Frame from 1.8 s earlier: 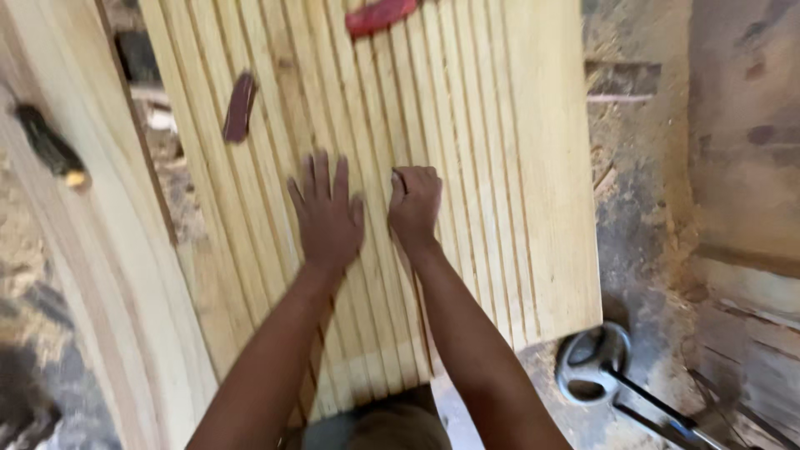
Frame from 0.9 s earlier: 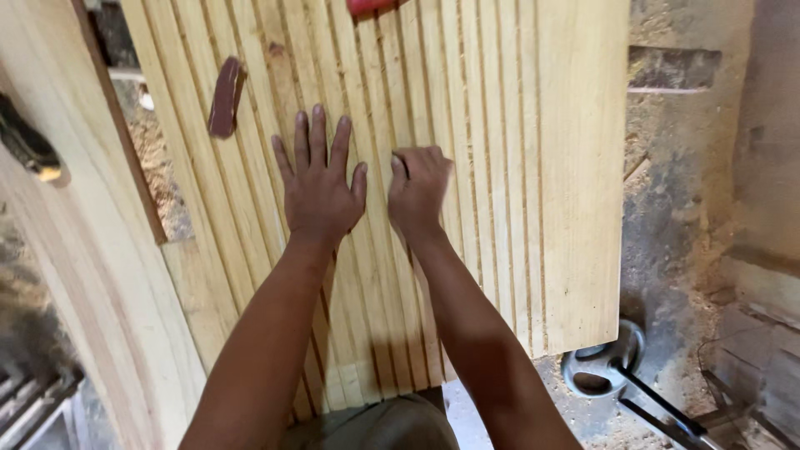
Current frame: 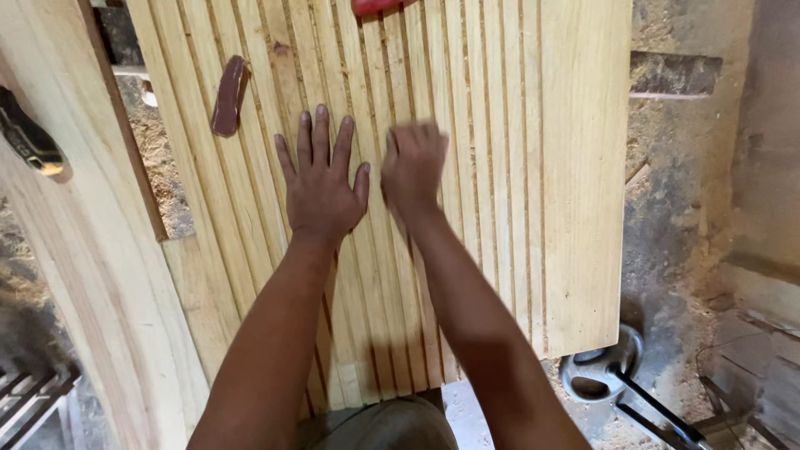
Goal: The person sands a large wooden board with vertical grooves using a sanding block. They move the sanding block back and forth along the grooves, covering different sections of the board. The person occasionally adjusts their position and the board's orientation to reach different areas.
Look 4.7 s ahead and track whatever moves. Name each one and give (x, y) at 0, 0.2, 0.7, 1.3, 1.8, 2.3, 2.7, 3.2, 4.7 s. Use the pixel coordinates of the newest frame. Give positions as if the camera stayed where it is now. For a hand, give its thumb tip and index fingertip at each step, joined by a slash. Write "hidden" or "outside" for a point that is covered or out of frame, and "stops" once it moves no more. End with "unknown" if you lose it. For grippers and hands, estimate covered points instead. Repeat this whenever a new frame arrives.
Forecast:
small folded piece of reddish-brown sandpaper: (391, 134) (395, 151) (402, 191) (404, 184) (404, 212) (403, 245) (406, 262) (398, 205) (430, 377)
left hand: (365, 163)/(345, 114) (365, 164)/(347, 115) (364, 164)/(346, 115) (366, 165)/(348, 114) (365, 170)/(349, 124) (363, 172)/(346, 126) (363, 169)/(347, 124) (362, 169)/(345, 123) (376, 221)/(346, 180)
right hand: (395, 139)/(392, 136) (394, 150)/(392, 146) (402, 192)/(401, 187) (401, 185)/(401, 177) (406, 211)/(405, 204) (406, 257)/(406, 243) (408, 271)/(407, 256) (400, 215)/(399, 200) (427, 381)/(427, 370)

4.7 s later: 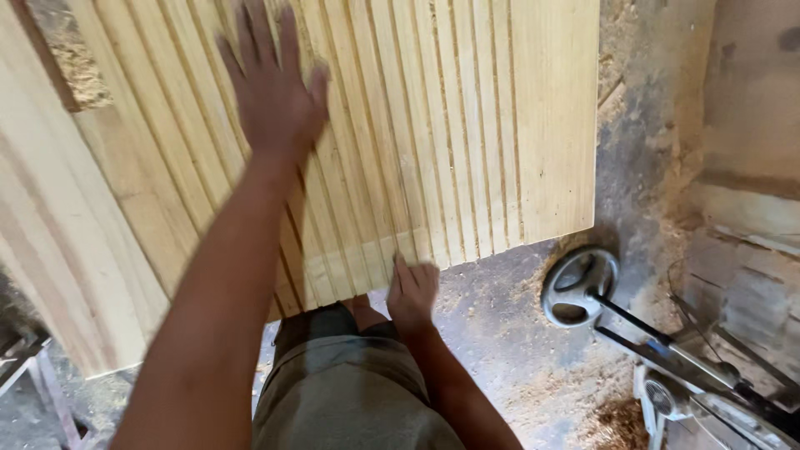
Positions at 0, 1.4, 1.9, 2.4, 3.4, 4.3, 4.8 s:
small folded piece of reddish-brown sandpaper: (398, 259) (422, 265) (415, 227) (397, 192) (406, 192) (399, 156) (397, 147)
left hand: (323, 66)/(283, 8) (340, 147)/(305, 103) (342, 141)/(308, 100) stops
right hand: (395, 264)/(394, 251) (421, 265)/(423, 264) (414, 231)/(414, 229) (397, 206)/(397, 197) (409, 194)/(407, 192) (399, 165)/(397, 164) (398, 155)/(397, 153)

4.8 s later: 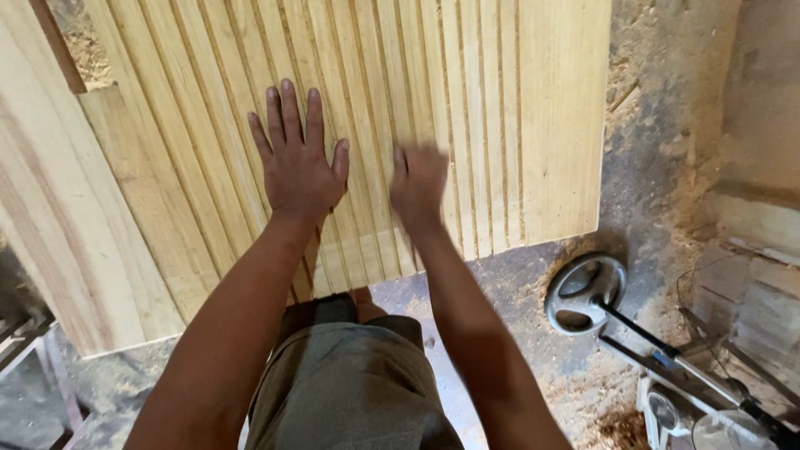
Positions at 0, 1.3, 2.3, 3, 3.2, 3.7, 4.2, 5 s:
small folded piece of reddish-brown sandpaper: (399, 150) (406, 126) (415, 197) (397, 234) (391, 228) (385, 221) (383, 218) (388, 230)
left hand: (344, 143)/(311, 91) (353, 147)/(321, 95) (353, 160)/(331, 110) (380, 239)/(390, 238) (370, 243)/(383, 249) (399, 246)/(367, 237) (400, 236)/(380, 234) (390, 235)/(392, 239)
right hand: (400, 157)/(399, 156) (407, 132)/(406, 130) (426, 206)/(420, 197) (411, 231)/(411, 232) (410, 216)/(394, 208) (395, 196)/(416, 202) (377, 199)/(390, 202) (403, 106)/(413, 75)

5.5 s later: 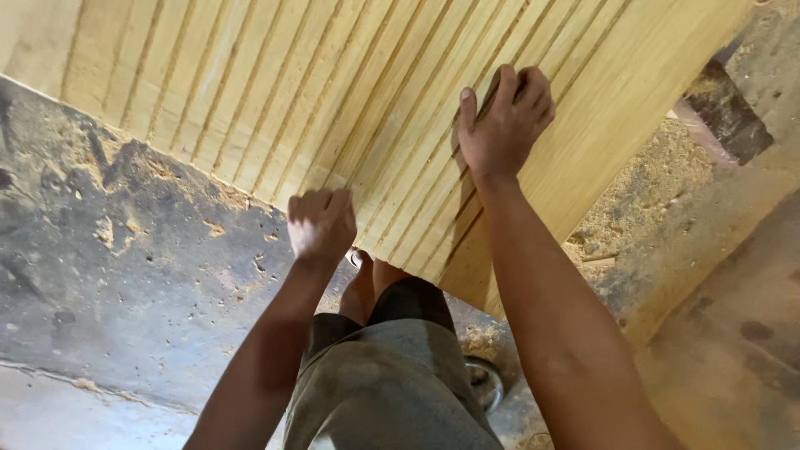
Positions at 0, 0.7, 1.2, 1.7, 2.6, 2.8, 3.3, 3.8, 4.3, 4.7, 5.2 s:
small folded piece of reddish-brown sandpaper: (348, 190) hidden hidden hidden hidden hidden hidden hidden hidden hidden (379, 107)
left hand: (349, 187)/(345, 197) (377, 126)/(374, 136) (387, 93)/(387, 103) (399, 69)/(398, 72) (429, 31)/(425, 33) (405, 57)/(404, 61) (424, 37)/(422, 41) outside outside (390, 64)/(392, 60) (394, 118)/(371, 110)
right hand: (469, 86)/(501, 67) (469, 87)/(503, 66) (470, 82)/(507, 62) (473, 77)/(510, 54) (474, 76)/(514, 51) (475, 73)/(515, 50) (477, 70)/(518, 49) (475, 71)/(517, 51) (476, 69)/(518, 48) (475, 59)/(520, 39) (463, 94)/(502, 77)

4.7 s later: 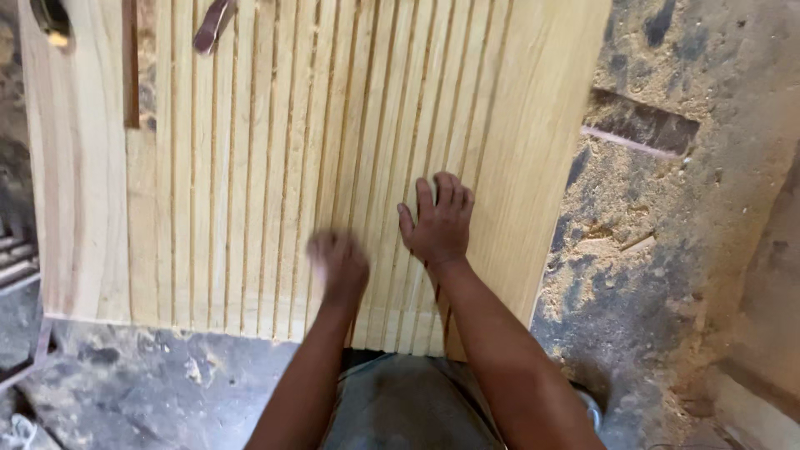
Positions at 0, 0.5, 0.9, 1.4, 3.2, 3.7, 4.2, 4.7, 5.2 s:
small folded piece of reddish-brown sandpaper: hidden (356, 273) (387, 261) (390, 199) hidden (378, 277) (377, 282) (378, 295) (376, 298)
left hand: (351, 238)/(351, 234) (370, 274)/(352, 277) (359, 113)/(344, 79) (365, 102)/(346, 63) unknown
right hand: (402, 206)/(422, 179) (407, 232)/(425, 209) (379, 265)/(393, 252) (388, 207)/(389, 201) (376, 310)/(374, 307) (379, 287)/(378, 282) (379, 286)/(377, 281) (380, 289)/(378, 286) (377, 293)/(376, 289)

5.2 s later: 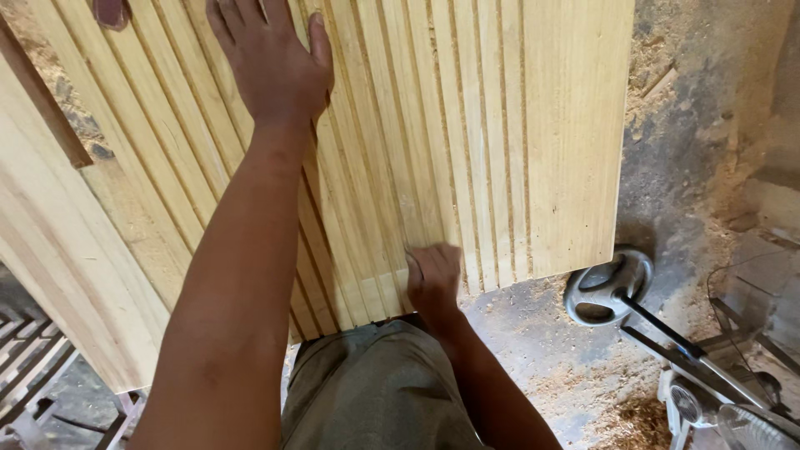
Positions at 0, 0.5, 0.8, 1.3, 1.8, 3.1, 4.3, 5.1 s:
small folded piece of reddish-brown sandpaper: (409, 255) (405, 227) (392, 181) (373, 50) outside outside outside outside
left hand: (307, 19)/outside (309, 7)/outside outside outside outside outside stops
right hand: (408, 248)/(406, 244) (404, 229)/(403, 226) (395, 184)/(391, 181) (373, 63)/(372, 60) outside outside outside outside

